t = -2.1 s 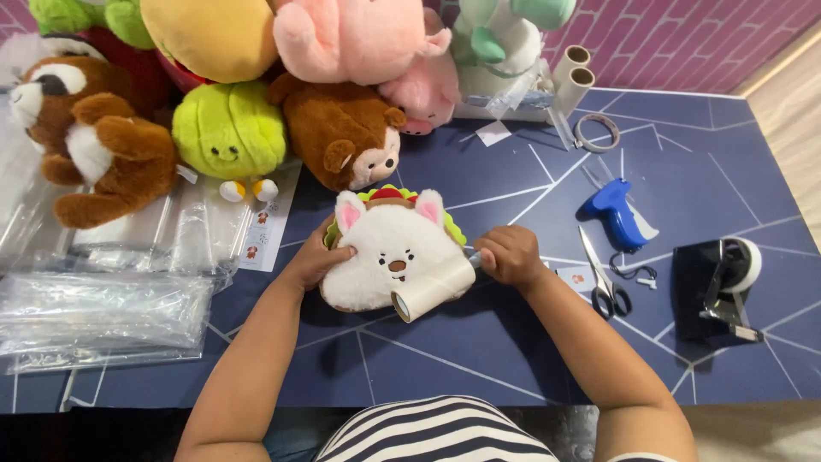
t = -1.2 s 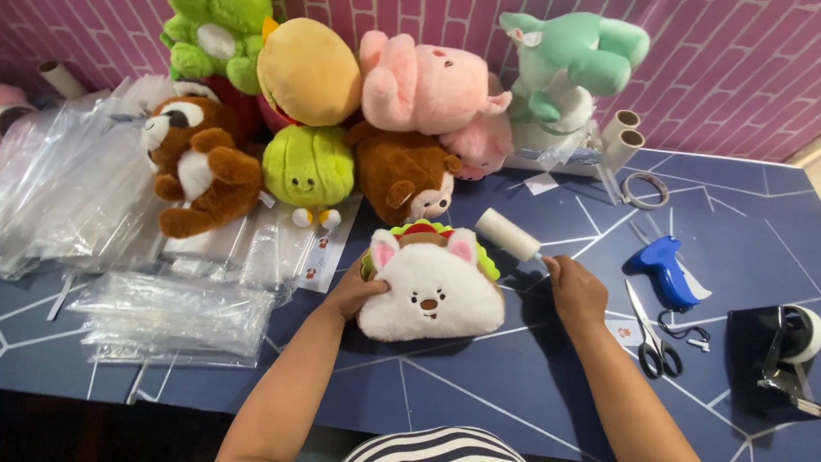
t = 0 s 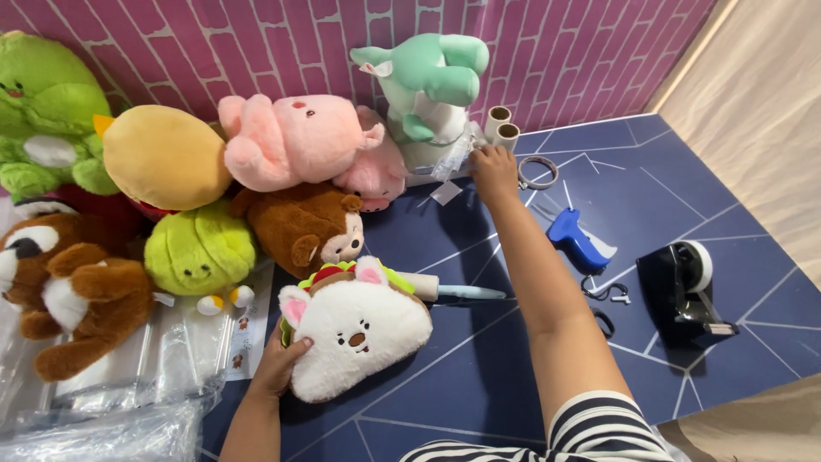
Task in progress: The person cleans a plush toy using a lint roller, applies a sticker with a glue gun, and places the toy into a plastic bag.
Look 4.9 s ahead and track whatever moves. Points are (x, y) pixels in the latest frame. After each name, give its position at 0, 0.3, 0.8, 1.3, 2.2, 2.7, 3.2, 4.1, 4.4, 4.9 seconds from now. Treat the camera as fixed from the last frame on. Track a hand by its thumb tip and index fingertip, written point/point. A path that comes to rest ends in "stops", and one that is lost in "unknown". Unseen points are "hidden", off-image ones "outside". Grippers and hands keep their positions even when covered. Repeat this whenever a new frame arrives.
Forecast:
white taco-shaped plush toy: (355, 330) (357, 328) (359, 329) (361, 346) (371, 340) (368, 352) (368, 356) (364, 333) stops
small paper tag with bear picture: hidden hidden (486, 169) (387, 308) (388, 285) (384, 290) (382, 293) (383, 283) (378, 281) (387, 287)
left hand: (311, 341)/(303, 307) (313, 340)/(305, 304) (318, 345)/(301, 303) (320, 352)/(306, 307) (393, 314)/(373, 266) (378, 307)/(371, 293) (373, 308)/(371, 299) (362, 286)/(360, 277) (361, 284)/(363, 277) (377, 284)/(368, 276)
right hand: (473, 174)/(473, 158) (476, 160)/(472, 156) (493, 148)/(488, 147) (379, 297)/(377, 287) (392, 284)/(378, 269) (382, 288)/(377, 270) (380, 293)/(376, 273) (392, 279)/(381, 247) (383, 282)/(377, 259) (385, 284)/(383, 259)

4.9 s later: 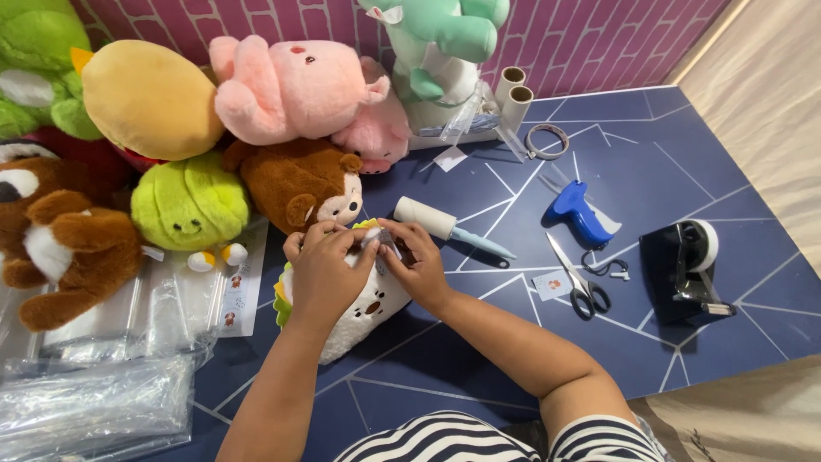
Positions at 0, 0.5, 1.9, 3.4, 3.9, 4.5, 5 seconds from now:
white taco-shaped plush toy: (363, 298) (365, 299) (334, 302) stops
small paper tag with bear picture: (386, 249) (380, 259) (352, 248) stops
blue tagging gun: (581, 213) (571, 204) (414, 246) (404, 260) (394, 264) stops
left hand: (375, 245)/(366, 236) (371, 249)/(362, 242) (346, 240)/(342, 239) (345, 241)/(341, 231) stops
right hand: (383, 245)/(383, 220) (564, 213)/(584, 186) (402, 268)/(400, 255) (384, 283)/(372, 267) (378, 284)/(371, 282) stops

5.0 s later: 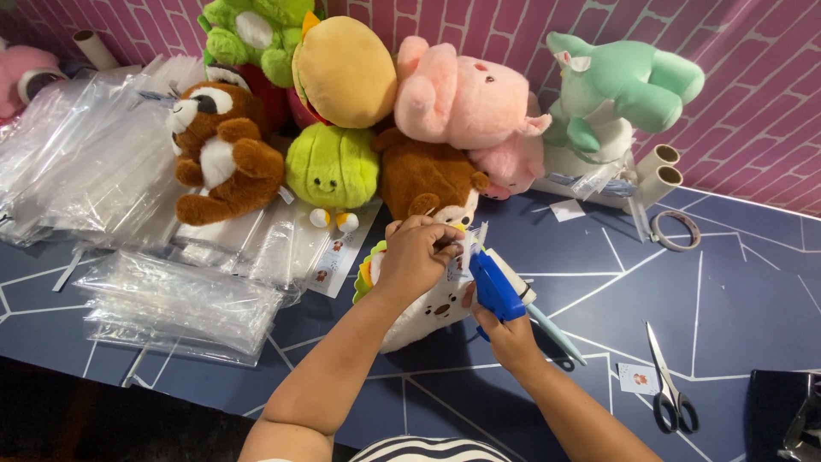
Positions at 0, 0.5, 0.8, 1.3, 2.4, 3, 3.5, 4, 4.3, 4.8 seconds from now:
right hand: (473, 300)/(462, 298) (473, 295)/(462, 290) (473, 303)/(465, 296) (470, 301)/(462, 293) (485, 308)/(487, 282) (478, 302)/(471, 289) (473, 299)/(467, 280) (473, 297)/(472, 277) (465, 285)/(457, 282) (468, 288)/(462, 298)

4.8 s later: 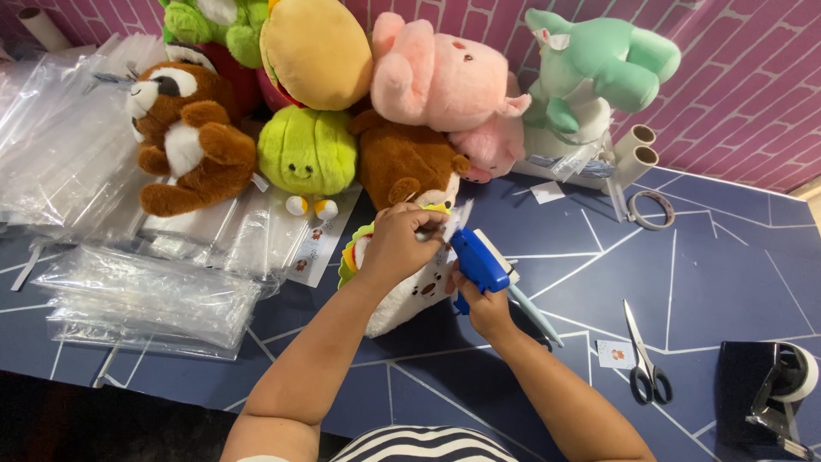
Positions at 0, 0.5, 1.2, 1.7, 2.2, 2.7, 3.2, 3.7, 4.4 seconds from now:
small paper tag with bear picture: (445, 244) (442, 229) (432, 249) (428, 244) (420, 273) (420, 273) (420, 273) (420, 273) hidden
blue tagging gun: (477, 262) (472, 265) (475, 265) (567, 241) (688, 220) (643, 226) (604, 245) (572, 280) (542, 266)
left hand: (440, 237)/(447, 221) (435, 237)/(438, 218) (433, 223)/(430, 215) (423, 222)/(423, 211) (421, 247)/(421, 210) (411, 217)/(415, 209) (413, 224)/(423, 213) (484, 271)/(484, 235) (486, 268)/(491, 261)
right hand: (453, 271)/(447, 282) (442, 271)/(436, 276) (458, 282)/(460, 258) (525, 235)/(531, 236) (656, 219)/(648, 209) (622, 238)/(593, 220) (597, 267)/(550, 249) (541, 312)/(518, 277) (512, 279)/(505, 252)

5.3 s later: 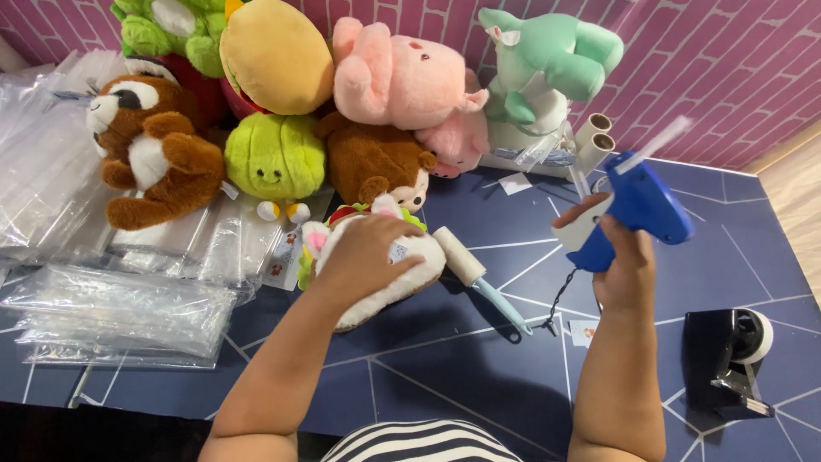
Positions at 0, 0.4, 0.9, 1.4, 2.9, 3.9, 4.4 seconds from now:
white taco-shaped plush toy: (372, 264) (374, 266) (373, 276) (375, 293) (371, 299) (355, 278) (353, 279)
small paper tag with bear picture: (399, 252) (382, 248) (394, 237) (383, 246) (383, 243) (398, 237) (397, 237)
blue tagging gun: (635, 210) (506, 234) (473, 260) (449, 228) (444, 231) (461, 271) (461, 264)
left hand: (421, 261)/(423, 233) (387, 240)/(378, 229) (395, 224)/(382, 221) (384, 240)/(382, 247) (389, 243)/(385, 235) (397, 238)/(405, 225) (391, 238)/(397, 215)
right hand: (607, 216)/(587, 202) (489, 246)/(464, 236) (451, 269)/(452, 258) (419, 242)/(441, 239) (414, 249)/(424, 246) (425, 273)/(422, 264) (447, 268)/(426, 263)

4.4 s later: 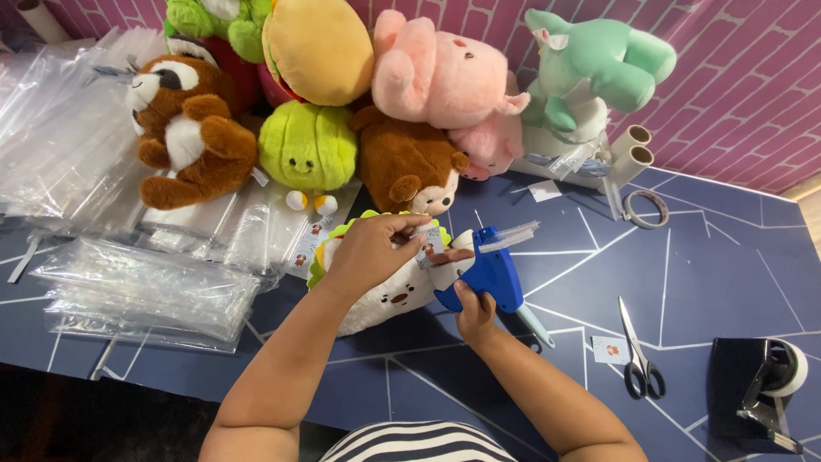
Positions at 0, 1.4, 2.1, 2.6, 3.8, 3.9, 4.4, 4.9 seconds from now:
white taco-shaped plush toy: (380, 280) (377, 284) (378, 287) (377, 287) (377, 278) (377, 277) (372, 266) (364, 267)
small paper tag with bear picture: (428, 241) (411, 245) (414, 254) (415, 254) (395, 234) (392, 232) (377, 216) (377, 216)
blue tagging gun: (488, 272) (462, 263) (451, 264) (450, 265) (488, 260) (542, 236) (633, 239) (618, 254)
left hand: (421, 241)/(428, 218) (396, 234)/(404, 199) (407, 239)/(407, 190) (408, 240)/(409, 190) (379, 222)/(377, 186) (375, 218)/(371, 182) (347, 249)/(324, 210) (341, 310)/(280, 266)
right hand: (472, 275)/(452, 269) (440, 287)/(434, 263) (433, 286)/(429, 265) (428, 273)/(431, 293) (465, 274)/(445, 265) (506, 239)/(503, 231) (619, 243)/(641, 258) (601, 262)/(643, 262)

